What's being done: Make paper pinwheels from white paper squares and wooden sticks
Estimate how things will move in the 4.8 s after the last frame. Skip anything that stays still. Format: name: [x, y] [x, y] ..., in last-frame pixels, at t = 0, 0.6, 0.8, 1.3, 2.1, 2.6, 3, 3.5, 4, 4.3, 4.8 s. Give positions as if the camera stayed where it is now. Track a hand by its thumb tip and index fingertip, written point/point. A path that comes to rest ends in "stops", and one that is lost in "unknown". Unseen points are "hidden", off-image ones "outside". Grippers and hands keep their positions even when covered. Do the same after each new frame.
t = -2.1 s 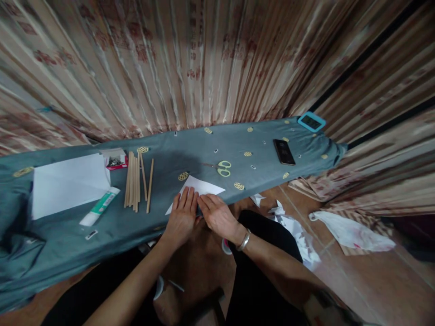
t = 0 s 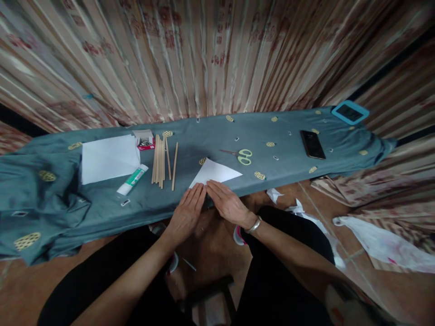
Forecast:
creased white paper square: [212, 176] [212, 175] [211, 174] [214, 176] [200, 165] [198, 160] [187, 153] [162, 136] [164, 133] [178, 136] [183, 140]
scissors with light green handles: [240, 155] [240, 155] [240, 155] [240, 155] [240, 155] [240, 155] [235, 158] [213, 174] [207, 185] stops
left hand: [198, 207]/[206, 189] [188, 213]/[195, 195] [190, 214]/[196, 193] [192, 211]/[196, 190] [186, 174]/[188, 182] [178, 167]/[177, 166] [167, 155]/[164, 154] [144, 144]/[141, 144] [146, 141]/[143, 143] [159, 144]/[157, 144] [164, 146]/[161, 144]
right hand: [215, 199]/[204, 188] [238, 185]/[235, 174] [228, 178]/[232, 163] [228, 174]/[227, 161] [222, 170]/[220, 168] [248, 155]/[243, 147] [240, 164]/[238, 158] [215, 174]/[211, 168] [202, 192]/[193, 183] [201, 189]/[195, 183] [201, 189]/[195, 183]

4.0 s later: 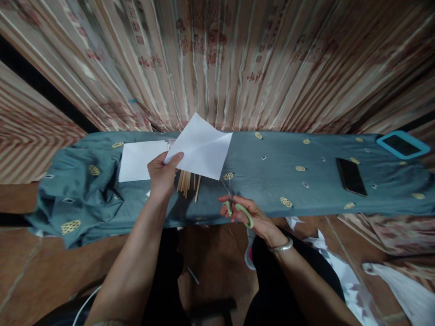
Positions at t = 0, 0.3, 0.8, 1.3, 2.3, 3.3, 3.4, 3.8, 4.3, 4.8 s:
creased white paper square: [200, 147] [213, 151] [216, 155] [217, 154] [215, 155] [220, 157] [220, 158] [220, 158] [223, 161] [224, 162]
left hand: [183, 153]/[180, 154] [195, 157]/[192, 156] [198, 159]/[195, 156] [198, 160]/[195, 156] [197, 160]/[193, 155] [201, 163]/[197, 158] [201, 163]/[197, 158] [201, 162]/[196, 157] [205, 165]/[201, 161] [206, 166]/[202, 163]
right hand: [232, 215]/[220, 201] [230, 210]/[221, 200] [229, 209]/[221, 200] [229, 210]/[221, 200] [226, 212]/[220, 202] [226, 209]/[222, 201] [226, 209]/[222, 201] [225, 210]/[221, 202] [226, 207]/[225, 204] [226, 206]/[227, 206]

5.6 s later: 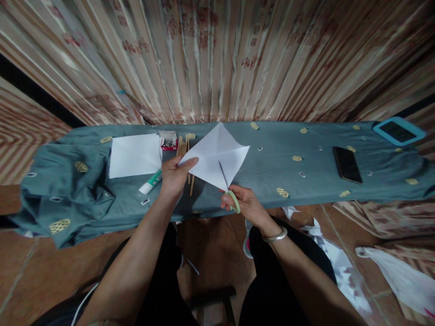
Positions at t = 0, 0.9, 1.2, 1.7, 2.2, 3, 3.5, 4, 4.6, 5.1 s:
creased white paper square: [217, 153] [219, 155] [218, 154] [218, 154] [200, 146] [218, 178] [214, 160] [205, 157] [187, 143] [198, 146]
scissors with light green handles: [229, 190] [230, 190] [230, 190] [229, 191] [233, 196] [249, 177] [242, 167] [237, 169] [216, 202] [216, 200]
left hand: [199, 159]/[196, 156] [201, 160]/[197, 158] [200, 160]/[196, 157] [200, 160]/[196, 158] [185, 153]/[179, 150] [204, 165]/[202, 161] [221, 175]/[212, 165] [209, 169]/[198, 158] [194, 157]/[188, 153] [202, 161]/[196, 157]
right hand: [220, 197]/[222, 198] [219, 198]/[222, 199] [219, 199]/[220, 198] [218, 199]/[222, 200] [228, 211]/[228, 204] [238, 181]/[241, 169] [227, 173]/[233, 166] [219, 174]/[226, 172] [206, 210]/[207, 203] [205, 208]/[205, 206]

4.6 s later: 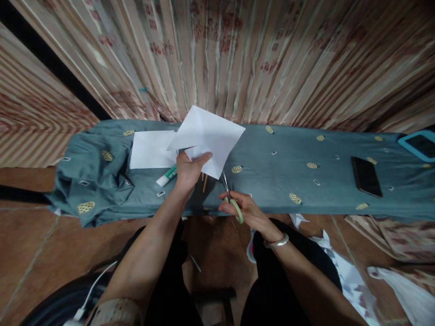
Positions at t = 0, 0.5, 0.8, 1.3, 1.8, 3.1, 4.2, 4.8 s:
creased white paper square: [207, 140] [216, 144] [216, 145] [215, 145] [214, 145] [217, 147] [221, 150] [225, 153]
scissors with light green handles: [230, 199] [230, 197] [229, 197] [228, 197] [229, 197] [229, 195] [232, 192] [233, 191]
left hand: [212, 154]/[205, 150] [219, 158]/[213, 155] [219, 159]/[214, 154] [218, 159]/[212, 155] [217, 158]/[210, 154] [218, 159]/[212, 156] [221, 164]/[216, 158] [224, 167]/[217, 160]
right hand: [221, 206]/[219, 200] [219, 204]/[217, 202] [219, 202]/[216, 202] [218, 204]/[216, 202] [217, 205]/[218, 202] [217, 203]/[219, 202] [220, 199]/[221, 198] [222, 197]/[220, 196]

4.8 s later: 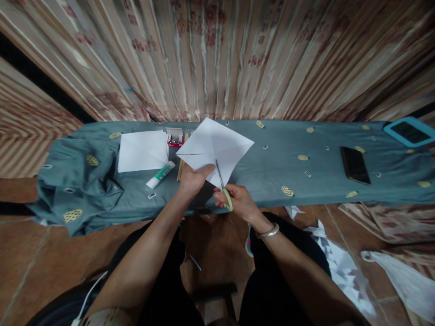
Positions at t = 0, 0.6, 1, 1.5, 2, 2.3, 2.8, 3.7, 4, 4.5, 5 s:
creased white paper square: [214, 151] [216, 152] [215, 153] [213, 152] [196, 144] [216, 158] [230, 160] [209, 142] [200, 139] [205, 141] [205, 141]
scissors with light green handles: [224, 188] [224, 188] [224, 188] [224, 188] [241, 189] [267, 164] [263, 165] [239, 171] [230, 190] stops
left hand: [214, 165]/[207, 158] [215, 167]/[209, 162] [215, 166]/[209, 161] [214, 166]/[208, 159] [199, 158]/[192, 154] [209, 172]/[204, 162] [214, 166]/[211, 162] [202, 148]/[198, 143] [191, 146]/[190, 139] [198, 147]/[195, 141] [200, 146]/[196, 143]
right hand: [212, 195]/[212, 195] [213, 193]/[213, 196] [212, 193]/[213, 197] [211, 194]/[212, 196] [231, 194]/[232, 194] [256, 162]/[252, 165] [246, 169]/[248, 164] [230, 170]/[228, 175] [220, 195]/[219, 197] [217, 198]/[216, 198] [217, 199]/[217, 200]

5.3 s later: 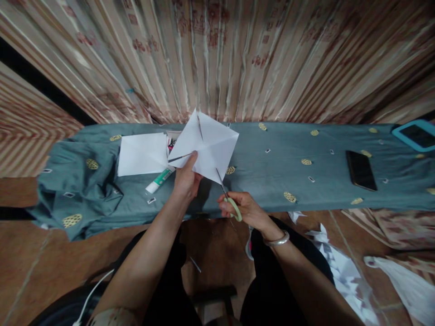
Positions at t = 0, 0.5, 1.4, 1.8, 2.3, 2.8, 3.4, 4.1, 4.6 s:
creased white paper square: [205, 147] [204, 147] [210, 151] [214, 153] [214, 154] [216, 156] stops
left hand: [198, 152]/[195, 147] [198, 151]/[194, 147] [202, 155]/[200, 151] [207, 157]/[202, 151] [207, 158]/[203, 152] [211, 159]/[206, 155] stops

